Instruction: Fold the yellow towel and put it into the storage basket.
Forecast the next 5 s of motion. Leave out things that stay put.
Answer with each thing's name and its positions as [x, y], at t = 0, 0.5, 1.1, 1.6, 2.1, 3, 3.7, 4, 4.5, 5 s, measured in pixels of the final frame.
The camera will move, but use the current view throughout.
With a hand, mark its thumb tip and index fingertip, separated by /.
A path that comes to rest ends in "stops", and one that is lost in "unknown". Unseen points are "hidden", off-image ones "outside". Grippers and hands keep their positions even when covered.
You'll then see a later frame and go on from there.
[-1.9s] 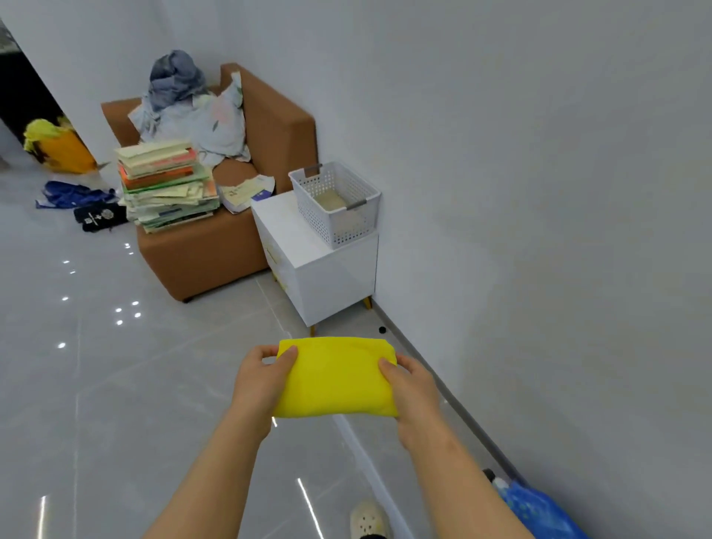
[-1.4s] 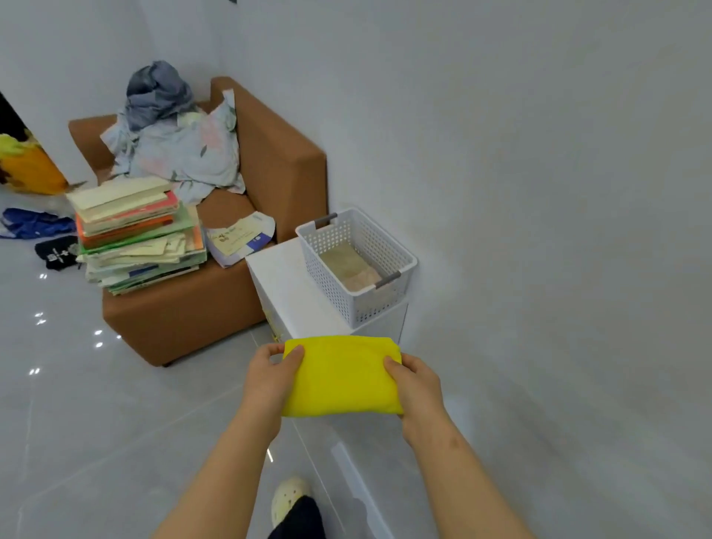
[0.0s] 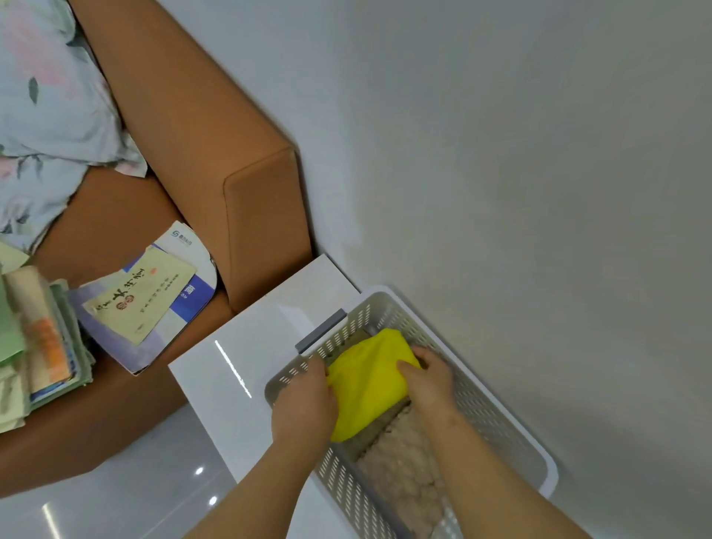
yellow towel: [368, 381] [360, 378] [359, 371] [357, 463] outside hidden hidden hidden hidden hidden
left hand: [321, 377]/[322, 370] [302, 381]/[305, 363] [331, 381]/[337, 350] [377, 404]/[390, 378] outside unknown
right hand: [398, 365]/[400, 350] [382, 369]/[405, 363] [382, 391]/[379, 391] [446, 458]/[437, 444] unknown

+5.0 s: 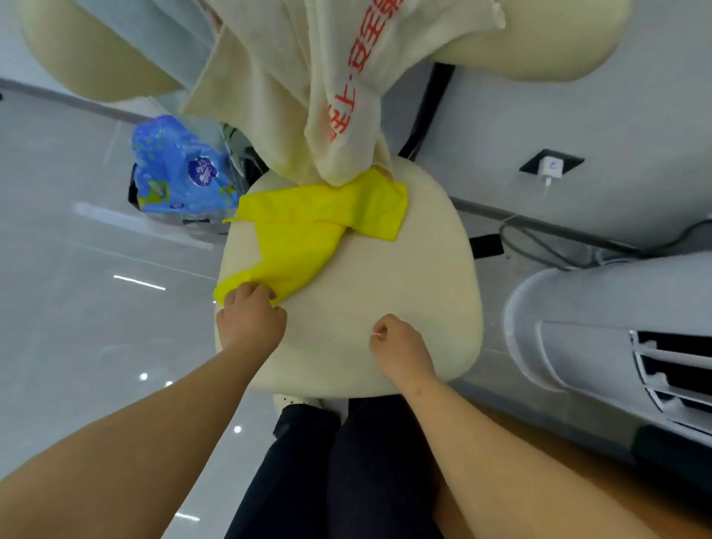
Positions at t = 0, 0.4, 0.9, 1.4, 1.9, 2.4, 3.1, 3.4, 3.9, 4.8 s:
yellow towel: [309, 228] [312, 220] [328, 252] [331, 258] [321, 214] [317, 207] [336, 245] [334, 242] [334, 240] [349, 286]
left hand: [271, 306]/[267, 292] [280, 291]/[267, 290] [324, 331]/[309, 326] [333, 321]/[316, 332] [305, 279]/[282, 273] [281, 251]/[265, 255] [350, 319]/[350, 322] [302, 290]/[292, 300] [324, 290]/[338, 287] [344, 329]/[312, 310]
right hand: [378, 333]/[373, 327] [369, 315]/[375, 310] [369, 330]/[371, 315] [366, 299]/[369, 262] [346, 246]/[343, 215] [359, 260]/[356, 235] [372, 263]/[375, 236] [364, 277]/[354, 262] [374, 260]/[369, 254] [413, 283]/[411, 290]

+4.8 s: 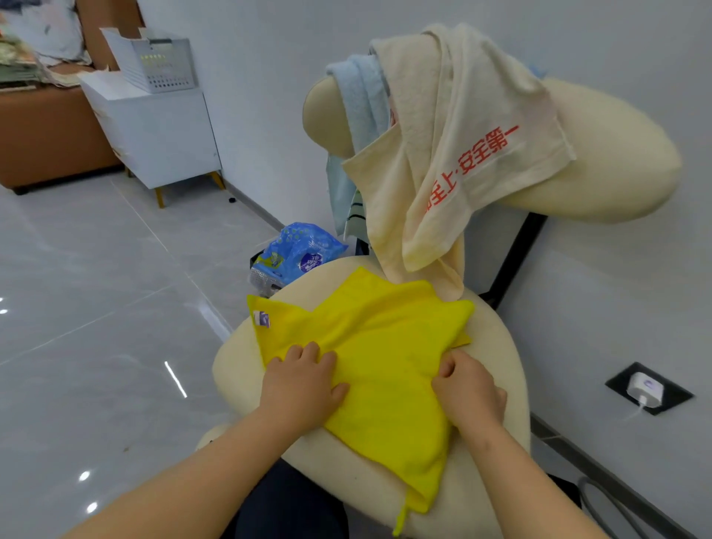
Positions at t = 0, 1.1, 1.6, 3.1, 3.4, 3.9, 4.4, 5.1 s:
yellow towel: [376, 372] [364, 394] [374, 381] [375, 368] stops
left hand: [352, 379]/[331, 354] [358, 323]/[351, 302] [364, 312]/[352, 291] [406, 385]/[395, 358] [405, 387]/[395, 346] [405, 391]/[394, 347] [401, 393]/[396, 350] [398, 390]/[388, 353]
right hand: [448, 376]/[444, 377] [423, 336]/[431, 341] [439, 317]/[448, 289] [462, 372]/[463, 361] [469, 375]/[475, 374] [490, 411]/[496, 365] [488, 350]/[492, 332] [483, 432]/[501, 391]

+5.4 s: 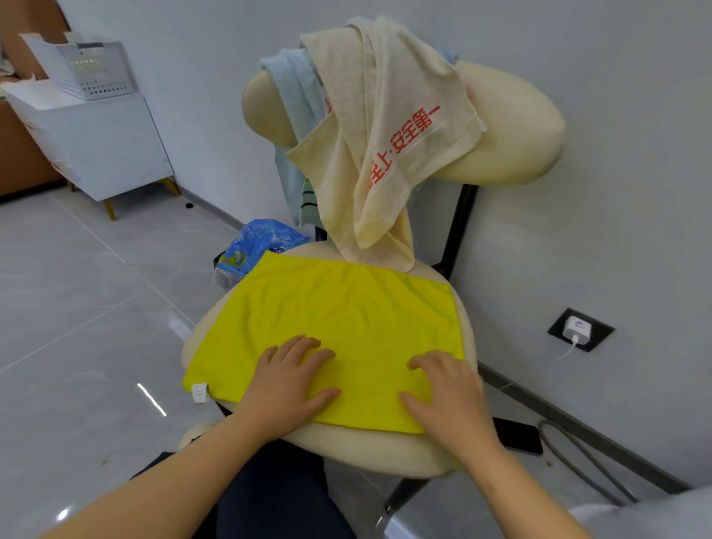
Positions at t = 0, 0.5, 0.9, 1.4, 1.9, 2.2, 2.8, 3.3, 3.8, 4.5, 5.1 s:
yellow towel: [336, 339] [340, 335] [339, 324] [339, 322] [344, 320] [345, 347] [346, 343] [341, 341] [334, 354] [344, 345] [344, 349]
left hand: [340, 378]/[329, 366] [294, 385]/[298, 372] [257, 406]/[278, 361] [257, 382]/[272, 351] [240, 319]/[251, 310] [238, 340]/[249, 339] [235, 287]/[246, 284] [236, 301]/[240, 295] [236, 323]/[232, 308] [238, 281]/[238, 285] [248, 292]/[247, 290]
right hand: [393, 391]/[401, 355] [390, 418]/[395, 417] [428, 387]/[415, 366] [415, 406]/[425, 387] [434, 346]/[432, 347] [448, 360]/[448, 365] [469, 322]/[463, 331] [447, 333]/[448, 333] [436, 338]/[443, 346] [459, 317]/[458, 329] [448, 322]/[450, 324]

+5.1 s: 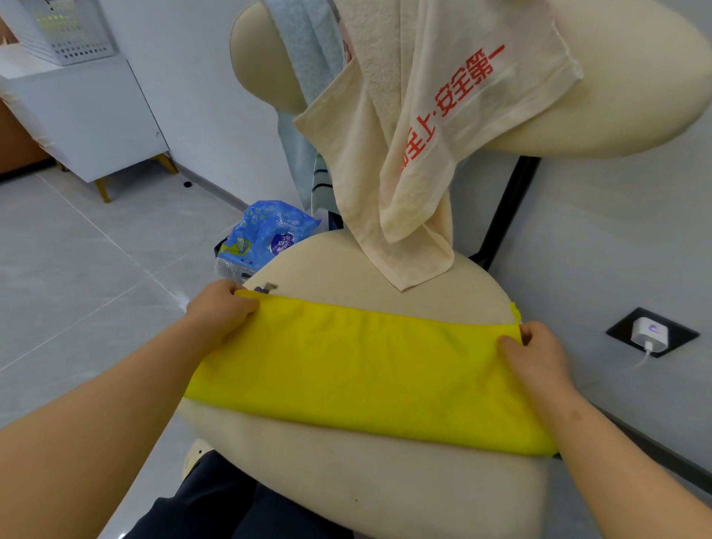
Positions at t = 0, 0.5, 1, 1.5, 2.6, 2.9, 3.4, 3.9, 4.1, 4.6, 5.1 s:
yellow towel: [373, 372] [367, 366] [369, 367] [386, 365] [326, 358] [315, 357] [313, 361] [406, 365] [409, 365] [409, 366] [364, 365]
left hand: [251, 300]/[250, 298] [243, 288]/[242, 288] [349, 331]/[328, 289] [427, 403]/[410, 344] [277, 325]/[290, 304] [256, 329]/[264, 313] [253, 339]/[261, 325] [334, 346]/[331, 303] [412, 361]/[402, 318] [408, 369]/[385, 320] [341, 332]/[353, 327]
right hand: [502, 337]/[506, 340] [504, 327]/[500, 337] [498, 349]/[511, 353] [537, 361]/[537, 370] [419, 338]/[418, 347] [404, 338]/[407, 349] [362, 355]/[377, 368] [458, 355]/[474, 365] [452, 351]/[465, 367] [450, 361]/[465, 357] [368, 341]/[372, 317]

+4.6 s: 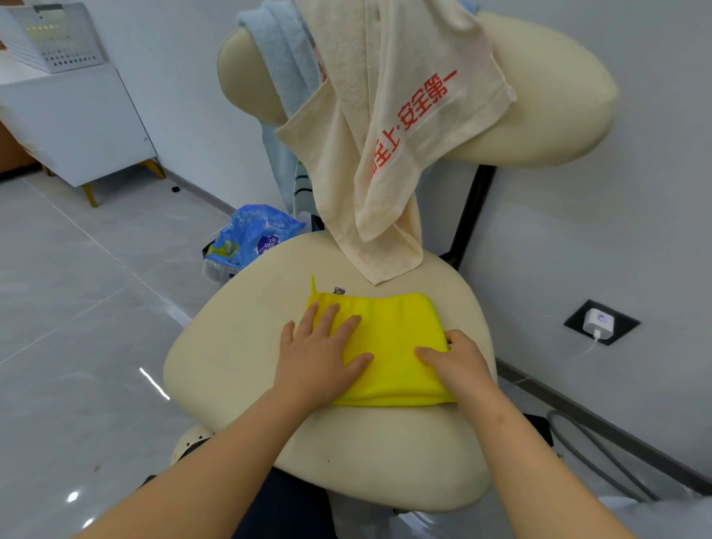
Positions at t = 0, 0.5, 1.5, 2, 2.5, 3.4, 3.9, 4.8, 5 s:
yellow towel: [378, 349] [338, 347] [334, 347] [332, 350] [338, 426] [349, 445] [291, 505] [182, 196] [97, 65]
left hand: [376, 350]/[359, 309] [317, 318]/[329, 315] [316, 319]/[325, 300] [320, 333]/[311, 304] [325, 392]/[312, 354] [275, 435]/[267, 407] [194, 462]/[206, 444] [113, 157]/[115, 166] [9, 24]/[16, 35]
right hand: [415, 344]/[428, 340] [341, 325]/[345, 305] [331, 343]/[340, 303] [332, 353]/[368, 317] [337, 420]/[346, 408] [370, 430]/[350, 405] [381, 475]/[378, 488] [225, 150]/[229, 177] [161, 19]/[190, 40]

